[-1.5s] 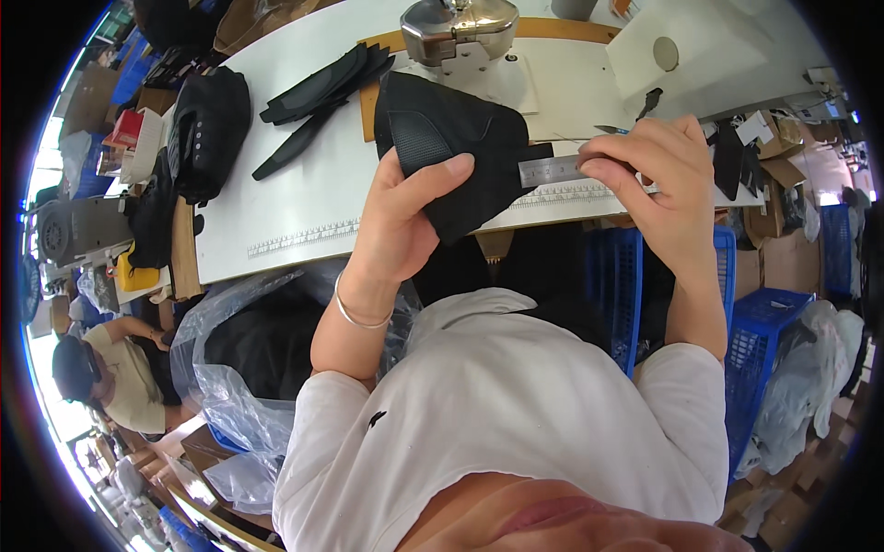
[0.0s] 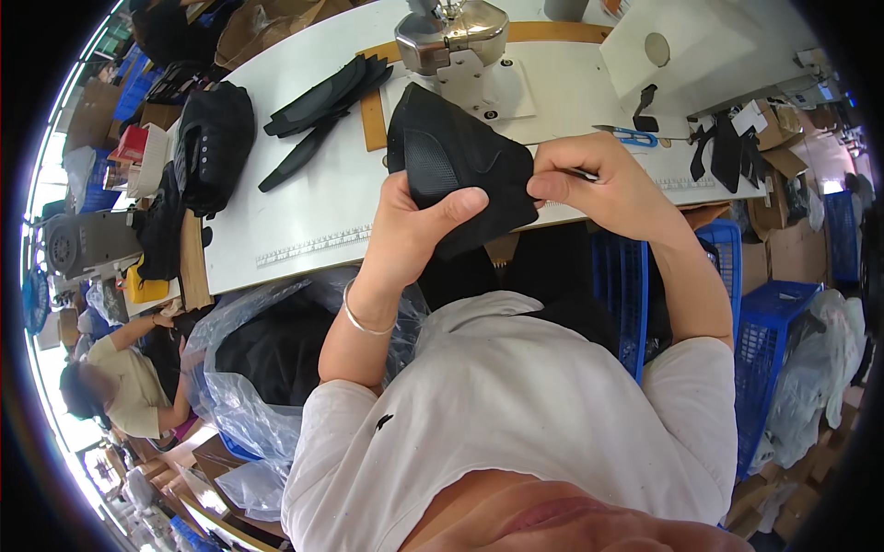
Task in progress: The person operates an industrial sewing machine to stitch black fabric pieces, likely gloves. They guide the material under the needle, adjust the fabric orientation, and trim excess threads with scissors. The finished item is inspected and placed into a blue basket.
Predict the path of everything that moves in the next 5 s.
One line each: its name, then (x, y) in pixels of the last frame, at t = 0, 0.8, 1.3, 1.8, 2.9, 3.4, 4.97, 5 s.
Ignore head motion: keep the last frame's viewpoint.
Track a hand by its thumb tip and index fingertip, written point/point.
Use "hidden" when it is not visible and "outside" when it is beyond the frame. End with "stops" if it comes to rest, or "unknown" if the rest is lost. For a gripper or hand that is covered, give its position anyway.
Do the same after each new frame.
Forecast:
black fabric shoe upper: (459, 163) (482, 173) (486, 162) (488, 165) (405, 160) (412, 159) (490, 227) (483, 226)
small steel ruler: (583, 174) (602, 195) (572, 207) (595, 187) (577, 158) (574, 150) (655, 271) (653, 271)
left hand: (478, 190)/(477, 166) (475, 187)/(437, 161) (487, 211)/(478, 208) (491, 207)/(471, 186) (507, 185)/(487, 182) (504, 183)/(476, 181) (613, 323)/(590, 298) (612, 331)/(590, 301)
right hand: (524, 193)/(546, 198) (530, 197)/(537, 204) (519, 219)/(530, 209) (526, 194)/(526, 202) (562, 147)/(563, 133) (565, 154)/(568, 144) (640, 274)/(658, 260) (641, 272)/(657, 257)

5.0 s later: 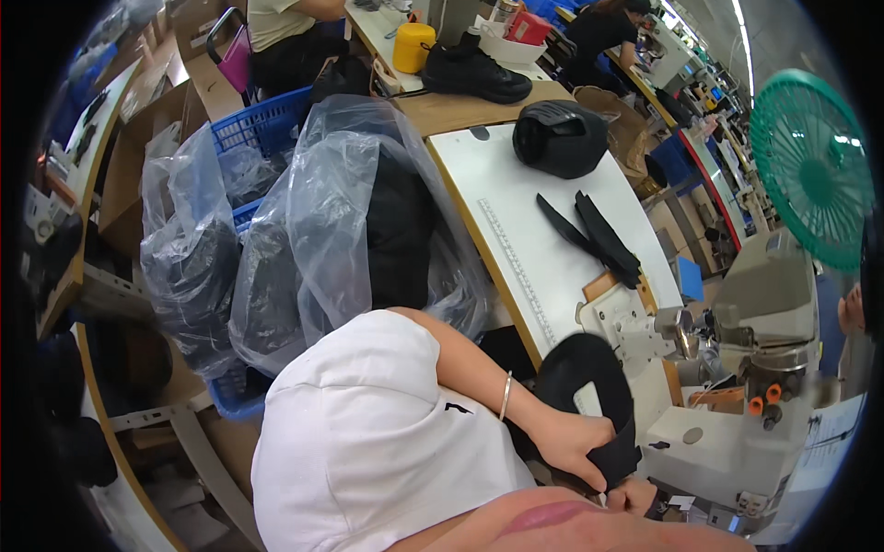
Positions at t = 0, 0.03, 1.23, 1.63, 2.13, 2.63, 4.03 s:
black fabric shoe upper: (591, 400) (593, 397) (616, 367) (626, 368) (628, 374) (626, 379) (564, 148)
small steel ruler: (602, 498) (601, 498) (631, 413) (628, 427) (626, 426) (622, 427) (612, 460)
left hand: (597, 489)/(587, 473) (599, 490)/(590, 474) (611, 385)/(611, 378) (622, 385)/(623, 377) (621, 392)/(624, 385) (617, 394)/(627, 384) (533, 168)/(547, 130)
right hand: (599, 492)/(606, 496) (601, 491)/(607, 495) (623, 406)/(621, 405) (629, 432)/(640, 432) (629, 430)/(639, 435) (624, 433)/(634, 437) (613, 469)/(624, 456)

